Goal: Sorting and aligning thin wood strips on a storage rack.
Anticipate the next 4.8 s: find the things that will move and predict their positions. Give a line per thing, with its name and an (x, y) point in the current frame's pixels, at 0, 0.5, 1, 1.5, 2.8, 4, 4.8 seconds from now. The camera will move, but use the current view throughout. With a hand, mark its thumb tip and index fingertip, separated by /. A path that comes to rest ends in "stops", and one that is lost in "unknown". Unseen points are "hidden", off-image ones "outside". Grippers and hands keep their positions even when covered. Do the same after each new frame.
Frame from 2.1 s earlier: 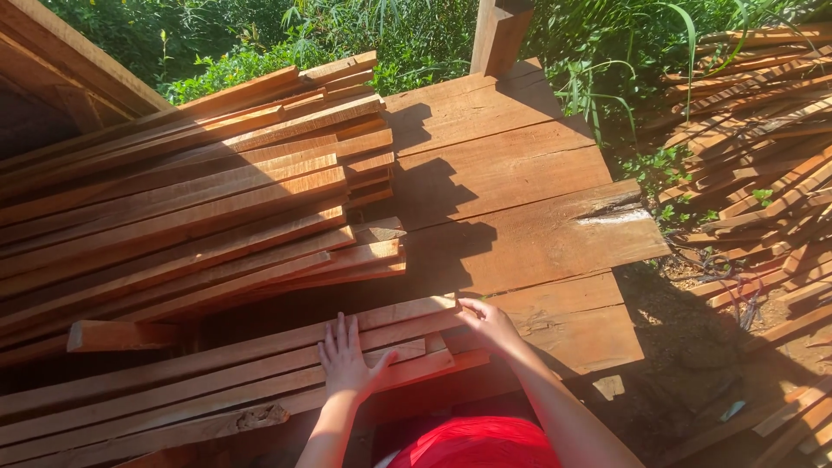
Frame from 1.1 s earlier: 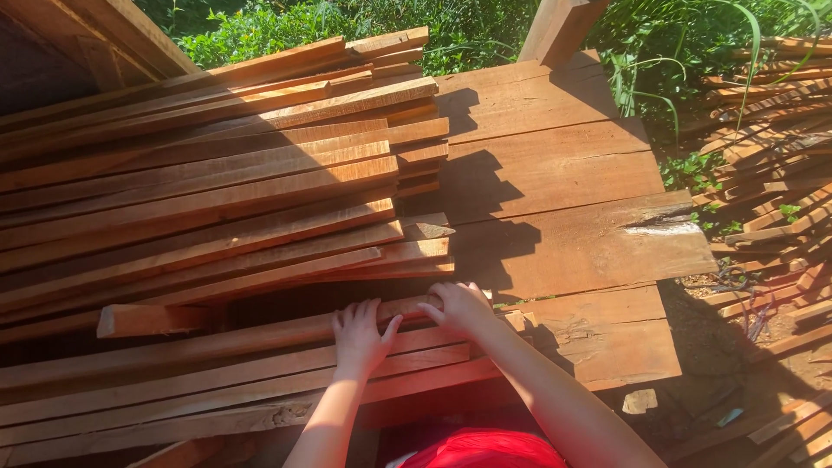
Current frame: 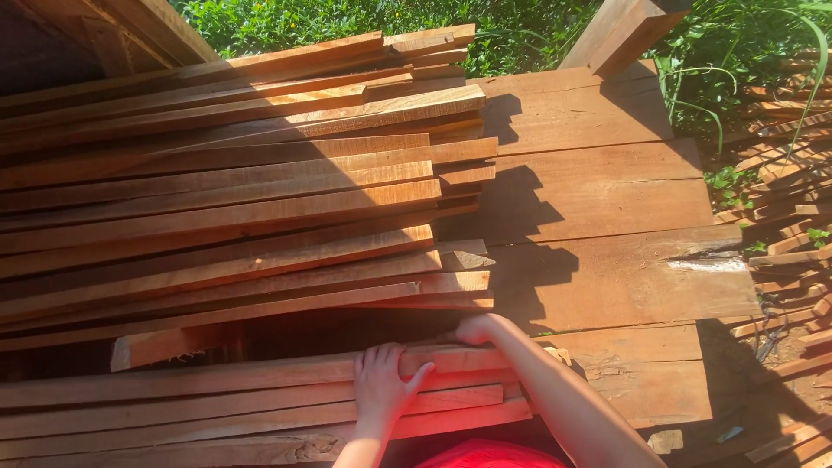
thin wood strip with tapered end: (247, 377) (244, 368) (262, 364) (290, 369) (294, 378) (326, 360) (306, 364)
shorter brown wood strip: (449, 342) (449, 332) (490, 332) (542, 344) (510, 351) (513, 345) (357, 366)
left hand: (430, 365)/(401, 347) (443, 365)/(410, 339) (500, 359)/(469, 331) (516, 364)/(486, 340) (453, 359)/(436, 324) (499, 349)/(487, 330) (490, 344)/(478, 318)
right hand: (441, 339)/(450, 336) (449, 330)/(448, 320) (510, 327)/(511, 323) (614, 323)/(617, 316) (565, 323)/(580, 316) (541, 336)/(537, 331) (543, 333)/(540, 323)

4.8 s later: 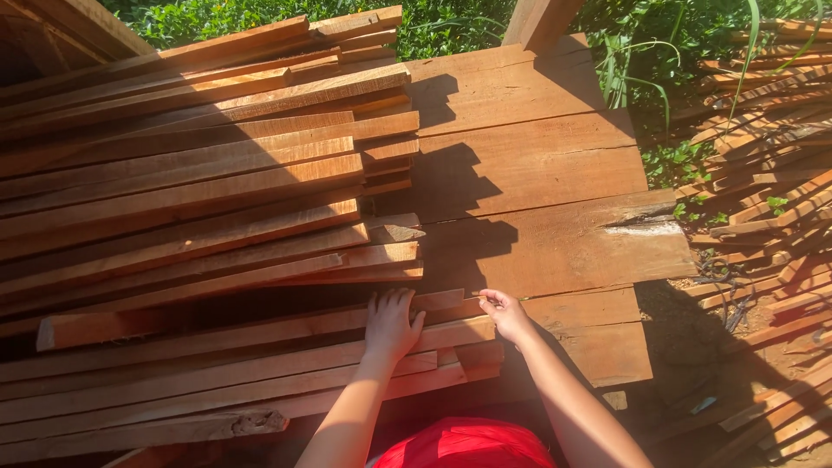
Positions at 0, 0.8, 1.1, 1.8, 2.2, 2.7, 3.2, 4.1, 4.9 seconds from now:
thin wood strip with tapered end: (234, 341) (184, 358) (203, 325) (203, 325) (203, 325) (203, 325) (203, 325) outside outside
long square-ended wood strip: (247, 369) (247, 369) (247, 369) (247, 369) (247, 369) (247, 369) outside outside outside
shorter brown wood strip: (299, 344) (268, 351) (168, 386) stops
left hand: (422, 314)/(410, 290) (386, 352)/(368, 324) (381, 355)/(364, 326) (314, 378)/(297, 344) outside outside outside outside outside
right hand: (480, 303)/(479, 295) (492, 308)/(489, 304) (503, 309)/(502, 308) (330, 385)/(330, 366) outside/(106, 462) outside/(56, 461) outside outside outside

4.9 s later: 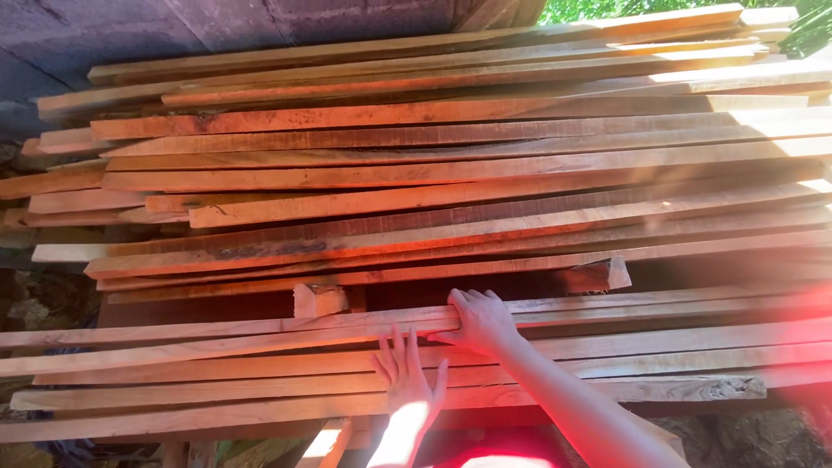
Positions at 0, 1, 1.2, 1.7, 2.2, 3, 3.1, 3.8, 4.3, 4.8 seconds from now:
thin wood strip with tapered end: (403, 319) (430, 318) (435, 321) (439, 320) (431, 321) (428, 317) (428, 318) (423, 325) (420, 333) (416, 326)
left hand: (445, 361)/(408, 328) (437, 337)/(426, 313) (434, 337)/(432, 314) (441, 337)/(438, 316) (460, 345)/(436, 319) (455, 343)/(438, 318) (451, 346)/(435, 319) (445, 383)/(438, 389) (421, 377)/(427, 379) (420, 373)/(426, 370)
right hand: (433, 338)/(457, 307) (461, 333)/(472, 313) (465, 340)/(475, 311) (470, 336)/(478, 312) (464, 325)/(482, 315) (462, 340)/(485, 323) (463, 342)/(483, 322) (474, 339)/(500, 325) (422, 337)/(458, 327) (416, 335)/(450, 317)

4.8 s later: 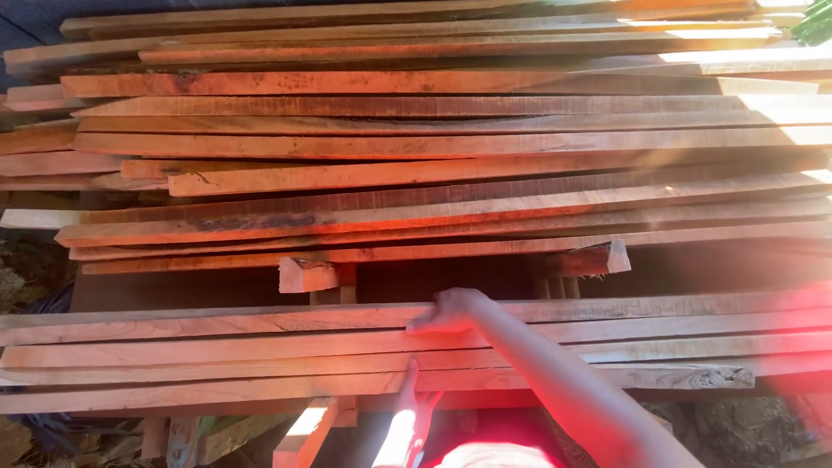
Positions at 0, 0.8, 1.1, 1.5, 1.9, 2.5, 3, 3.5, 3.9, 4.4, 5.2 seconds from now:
thin wood strip with tapered end: (410, 315) (412, 316) (418, 312) (425, 310) (426, 304) (441, 278) stops
long square-ended wood strip: (410, 342) (412, 338) (417, 336) (424, 334) (424, 328) (439, 295) stops
pale thin wood strip: (410, 361) (412, 360) (416, 356) (422, 354) (422, 347) (441, 314) stops
wood strip with rough knot: (410, 382) (410, 379) (414, 375) (419, 373) (418, 368) (447, 336) stops
left hand: (413, 364)/(419, 360) (379, 350)/(392, 344) (383, 346)/(394, 334) (380, 344)/(389, 339) (384, 344)/(392, 335) (439, 348)/(431, 356) (574, 353)/(527, 305) (557, 345)/(505, 306) (789, 372)/(724, 319) (796, 362)/(802, 303) (792, 354)/(790, 297)
right hand: (410, 327)/(445, 307) (415, 342)/(436, 307) (417, 323)/(421, 302) (567, 355)/(535, 353) (569, 343)/(541, 340) (557, 345)/(542, 351) (784, 395)/(787, 351) outside outside outside outside

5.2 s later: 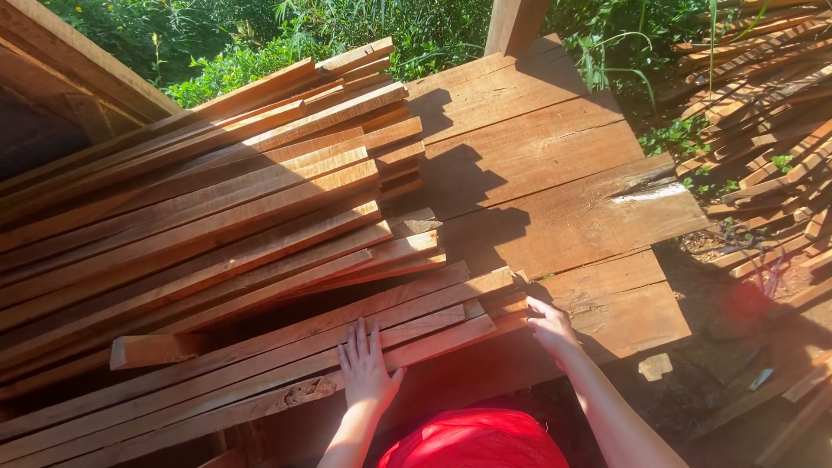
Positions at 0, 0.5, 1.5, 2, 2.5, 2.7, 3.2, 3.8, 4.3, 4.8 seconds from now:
right hand: (529, 322)/(530, 298) (511, 294)/(519, 301) (531, 280)/(528, 294) (514, 297)/(508, 312) (519, 292)/(516, 297) (509, 297)/(504, 293) (517, 292)/(528, 289) (512, 275)/(514, 271) (464, 304)/(468, 284) (519, 270)/(521, 271)

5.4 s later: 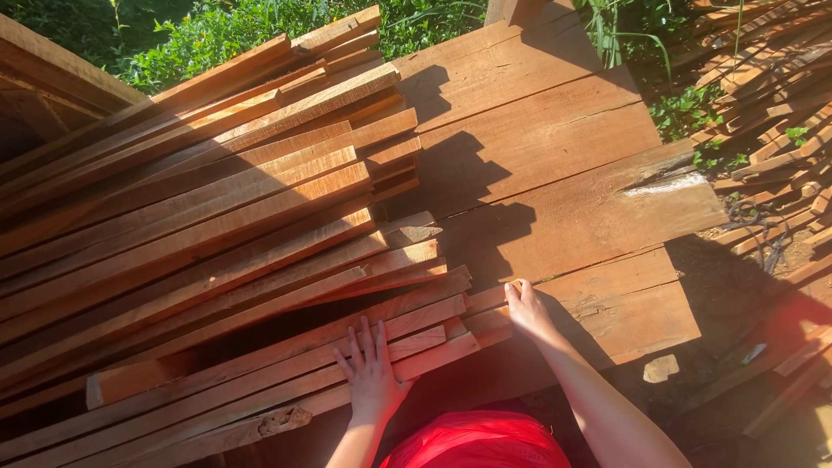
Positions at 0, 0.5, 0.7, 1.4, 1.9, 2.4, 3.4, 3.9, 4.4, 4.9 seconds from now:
shorter brown wood strip: (485, 300) (472, 303) (471, 301) (467, 307) stops
right hand: (507, 286)/(517, 283) (503, 286)/(502, 290) (502, 281)/(509, 298) (480, 261)/(479, 265) (467, 277)/(465, 276) (493, 279)/(499, 289) (471, 283)/(467, 281) (476, 282)/(474, 275) (489, 258)/(480, 266) (495, 267)/(481, 278)

